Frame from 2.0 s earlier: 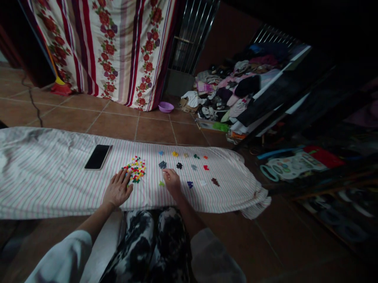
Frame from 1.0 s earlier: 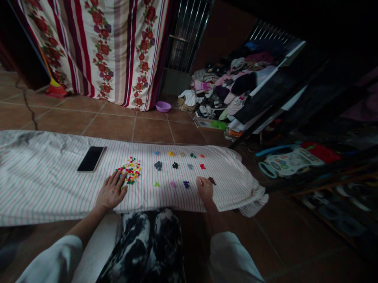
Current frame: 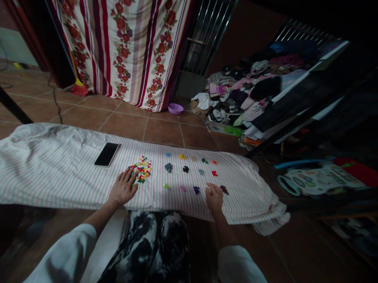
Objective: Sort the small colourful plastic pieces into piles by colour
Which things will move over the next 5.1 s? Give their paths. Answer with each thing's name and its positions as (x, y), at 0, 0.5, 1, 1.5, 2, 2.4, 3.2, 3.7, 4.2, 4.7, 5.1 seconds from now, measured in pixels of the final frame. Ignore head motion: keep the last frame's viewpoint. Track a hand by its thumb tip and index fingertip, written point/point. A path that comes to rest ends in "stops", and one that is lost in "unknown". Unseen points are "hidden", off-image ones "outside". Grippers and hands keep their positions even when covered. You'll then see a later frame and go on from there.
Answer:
small pink plastic piece: hidden hidden hidden hidden hidden (150, 163) (180, 173) (180, 185) (180, 186) stops
right hand: (208, 188)/(206, 185) (208, 186)/(208, 182) (186, 170)/(183, 167) (160, 165)/(153, 162) (152, 162)/(147, 162) (153, 163)/(149, 163) (181, 175)/(178, 174) (182, 186)/(179, 185) (180, 188)/(177, 186) (179, 189)/(176, 186) (173, 181)/(169, 179)

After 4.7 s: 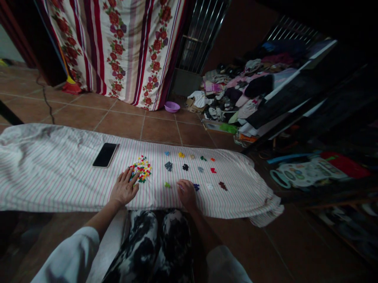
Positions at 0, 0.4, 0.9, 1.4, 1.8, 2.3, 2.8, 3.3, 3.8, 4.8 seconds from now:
small light green plastic piece: hidden hidden hidden hidden (146, 163) (150, 168) (165, 174) (169, 184) stops
left hand: (137, 184)/(140, 173) (137, 184)/(140, 172) (137, 184)/(137, 170) (137, 183)/(135, 170) (136, 183)/(135, 170) (136, 184)/(137, 173) (135, 185)/(136, 174) (137, 181)/(140, 178) (138, 183)/(140, 181) (125, 199)/(132, 192)
right hand: (180, 187)/(177, 184) (174, 180)/(170, 177) (158, 172)/(154, 170) (150, 166)/(147, 164) (147, 164)/(145, 164) (151, 169)/(149, 168) (166, 176)/(164, 175) (172, 186)/(169, 185) (170, 188)/(167, 183) (172, 197)/(168, 186)

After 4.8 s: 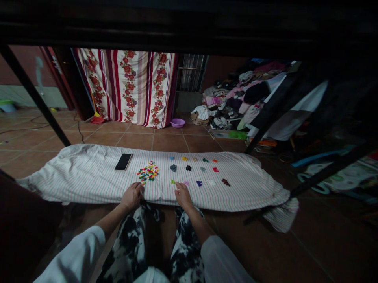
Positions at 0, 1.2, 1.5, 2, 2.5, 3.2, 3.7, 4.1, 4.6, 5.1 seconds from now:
left hand: (139, 192)/(144, 188) (150, 182)/(152, 175) (157, 190)/(158, 181) (158, 180)/(158, 172) (156, 178)/(156, 170) (159, 175)/(158, 168) (151, 165)/(154, 165) (157, 171)/(159, 170) (142, 176)/(145, 173) (152, 171)/(154, 167)
right hand: (177, 192)/(173, 183) (179, 192)/(177, 192) (179, 191)/(176, 192) (180, 191)/(177, 192) (179, 189)/(177, 192) stops

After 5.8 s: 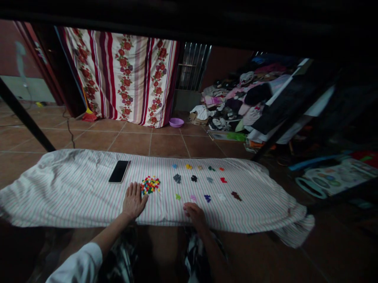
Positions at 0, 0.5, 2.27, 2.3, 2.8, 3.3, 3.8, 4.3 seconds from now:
mixed pile of colourful plastic pieces: (150, 185) (150, 185) (158, 183) (157, 183) (155, 183) (162, 185) stops
left hand: (146, 197)/(142, 184) (151, 196)/(148, 182) (156, 192)/(154, 178) (155, 194)/(151, 178) (158, 192)/(155, 178) (159, 188)/(160, 175) (153, 195)/(151, 185) (157, 189)/(159, 182)
right hand: (185, 205)/(183, 209) (185, 206)/(184, 210) (163, 177)/(160, 175) (163, 176)/(160, 174) (159, 180)/(154, 179) (167, 181)/(165, 177) stops

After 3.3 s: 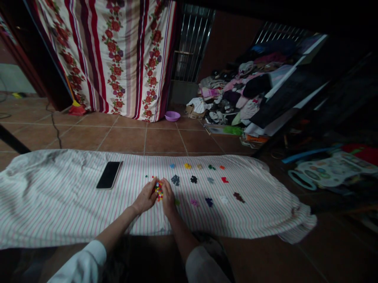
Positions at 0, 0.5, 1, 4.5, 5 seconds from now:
left hand: (155, 192)/(156, 178) (149, 202)/(146, 189) (153, 194)/(155, 185) (150, 189)/(152, 181) (148, 193)/(153, 190)

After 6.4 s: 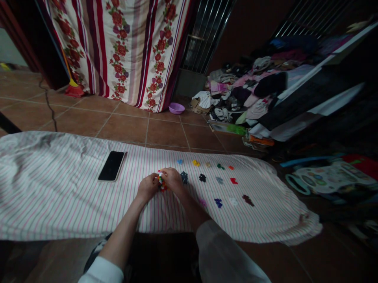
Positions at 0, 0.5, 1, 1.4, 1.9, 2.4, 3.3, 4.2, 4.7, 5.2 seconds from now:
small white plastic piece: hidden (164, 172) (182, 182) (222, 194) (236, 205) (236, 205) (234, 202) stops
left hand: (156, 178)/(159, 177) (156, 178)/(157, 177) (155, 177)/(155, 177) stops
right hand: (163, 175)/(159, 173) (164, 176)/(163, 173) (182, 184)/(181, 183) (222, 195)/(221, 195) (237, 209)/(235, 208) (238, 208)/(236, 207) (241, 208)/(240, 205) (172, 182)/(166, 180) (161, 176)/(158, 175) (157, 178)/(155, 177)

